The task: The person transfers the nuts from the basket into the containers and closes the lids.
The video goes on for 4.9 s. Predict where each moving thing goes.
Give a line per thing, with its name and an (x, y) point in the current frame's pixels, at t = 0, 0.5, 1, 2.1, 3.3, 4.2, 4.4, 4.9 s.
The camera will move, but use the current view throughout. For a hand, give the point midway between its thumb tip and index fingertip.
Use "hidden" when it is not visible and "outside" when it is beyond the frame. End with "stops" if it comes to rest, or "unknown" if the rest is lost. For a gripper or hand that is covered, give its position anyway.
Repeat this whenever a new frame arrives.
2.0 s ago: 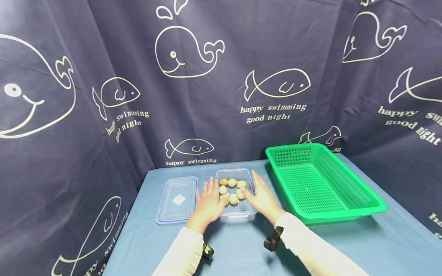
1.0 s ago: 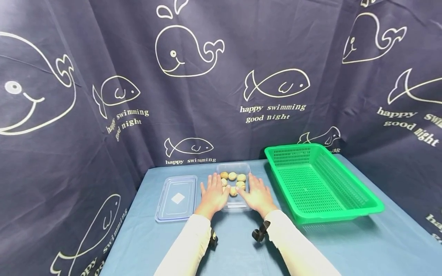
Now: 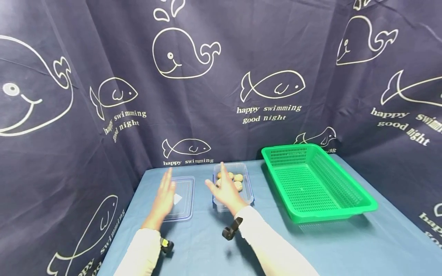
clear plastic lid with diamond label: (177, 199) (177, 199) (175, 199) (177, 182) (187, 169) (192, 168) stops
left hand: (176, 175) (152, 182) (155, 182) (148, 166) (160, 157) (172, 157) stops
right hand: (218, 171) (192, 185) (194, 188) (196, 167) (205, 153) stops

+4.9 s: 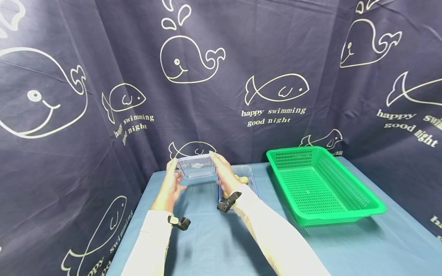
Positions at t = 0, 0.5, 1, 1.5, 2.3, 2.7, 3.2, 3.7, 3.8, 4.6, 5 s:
clear plastic lid with diamond label: (198, 166) (198, 164) (206, 164) (217, 166) (234, 179) (236, 182) stops
left hand: (181, 160) (187, 165) (194, 168) (206, 174) (225, 188) (227, 191) (228, 193) (229, 194) (229, 194) (230, 178) (229, 178)
right hand: (214, 154) (217, 158) (222, 163) (234, 170) (249, 184) (253, 189) (252, 192) (252, 193) (252, 193) (248, 179) (248, 179)

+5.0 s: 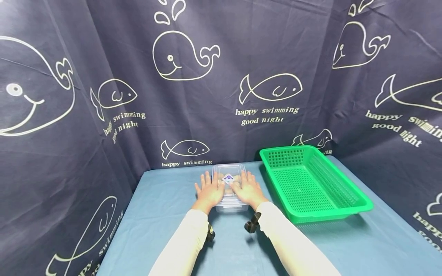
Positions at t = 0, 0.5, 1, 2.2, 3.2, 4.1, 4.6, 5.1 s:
left hand: (223, 177) (225, 177) (225, 177) (226, 179) (218, 171) (211, 173) (208, 172) (211, 170)
right hand: (242, 178) (241, 177) (241, 177) (242, 178) (249, 172) (255, 172) (260, 170) (259, 167)

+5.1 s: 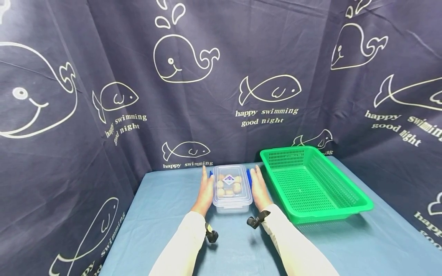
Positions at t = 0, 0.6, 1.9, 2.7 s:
left hand: (212, 171) (222, 174) (226, 181) (228, 182)
right hand: (259, 167) (253, 169) (245, 175) (243, 176)

